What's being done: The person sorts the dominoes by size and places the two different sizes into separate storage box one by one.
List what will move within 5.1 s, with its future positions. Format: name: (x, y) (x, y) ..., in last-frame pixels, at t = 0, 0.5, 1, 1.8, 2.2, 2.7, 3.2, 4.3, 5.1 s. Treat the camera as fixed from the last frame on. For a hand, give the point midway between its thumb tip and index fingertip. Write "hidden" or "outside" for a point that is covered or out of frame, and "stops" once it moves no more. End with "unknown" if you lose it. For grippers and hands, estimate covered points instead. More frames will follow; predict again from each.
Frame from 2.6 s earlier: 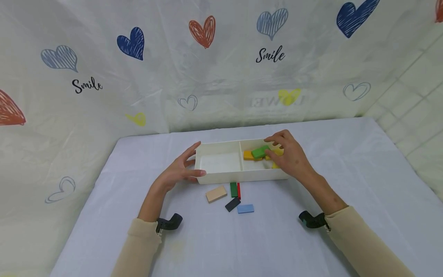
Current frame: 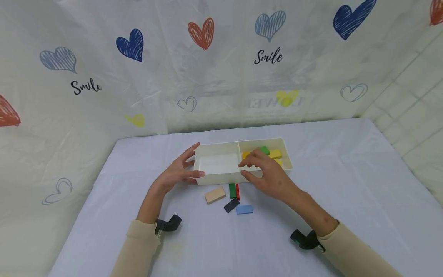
right hand: (247, 172) (243, 175) (240, 178) (235, 183) (233, 187) (232, 189) (230, 192) (225, 198) (225, 202)

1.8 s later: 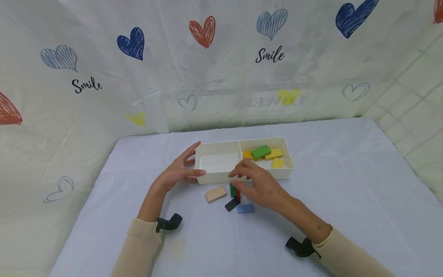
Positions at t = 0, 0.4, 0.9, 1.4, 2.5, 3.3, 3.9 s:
right hand: (236, 183) (234, 186) (233, 188) (231, 192) (226, 197) (226, 201) (225, 205)

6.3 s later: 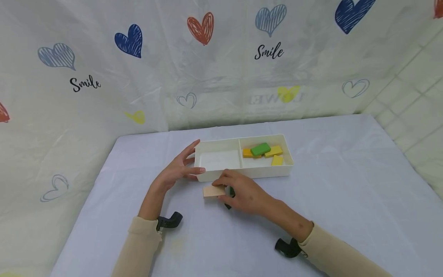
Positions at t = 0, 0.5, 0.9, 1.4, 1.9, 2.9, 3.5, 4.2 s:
large natural wood domino: (214, 191) (216, 187) (219, 183) (222, 178) (227, 171) (240, 159) (245, 156) (247, 154)
right hand: (221, 194) (223, 190) (226, 187) (229, 182) (234, 176) (248, 162) (252, 158) (255, 156)

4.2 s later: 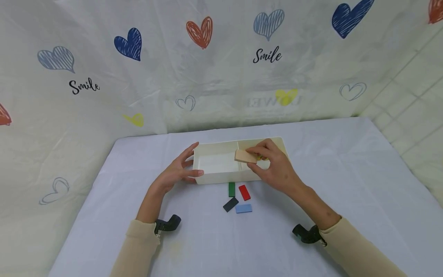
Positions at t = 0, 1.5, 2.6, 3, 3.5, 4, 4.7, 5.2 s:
large natural wood domino: (246, 156) (255, 150) (265, 147) (268, 145) (272, 144) (274, 144) (275, 159) (275, 159)
right hand: (253, 159) (263, 152) (272, 149) (275, 148) (279, 146) (282, 147) (283, 146) (278, 148)

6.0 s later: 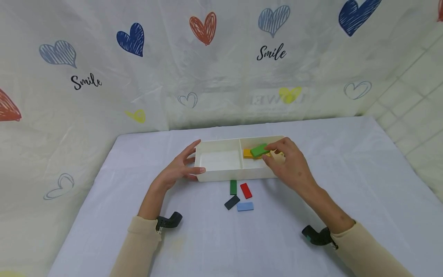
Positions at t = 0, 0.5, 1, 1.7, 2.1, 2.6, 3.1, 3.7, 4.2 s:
right hand: (270, 155) (267, 158) (263, 161) (260, 166) (259, 168) (257, 173) (256, 178) (255, 183) (253, 189)

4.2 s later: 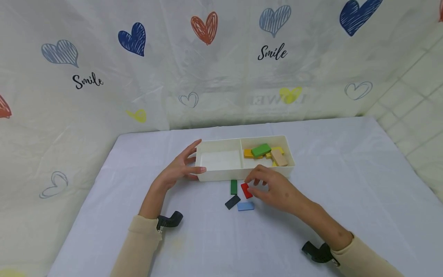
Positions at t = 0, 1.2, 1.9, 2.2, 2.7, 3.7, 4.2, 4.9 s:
small light blue domino: (246, 206) (246, 206) (246, 206) (245, 206) (244, 207) (243, 198) (240, 193) (238, 185)
right hand: (254, 189) (253, 199) (253, 205) (251, 209) (250, 210) (247, 202) (245, 197) (243, 189)

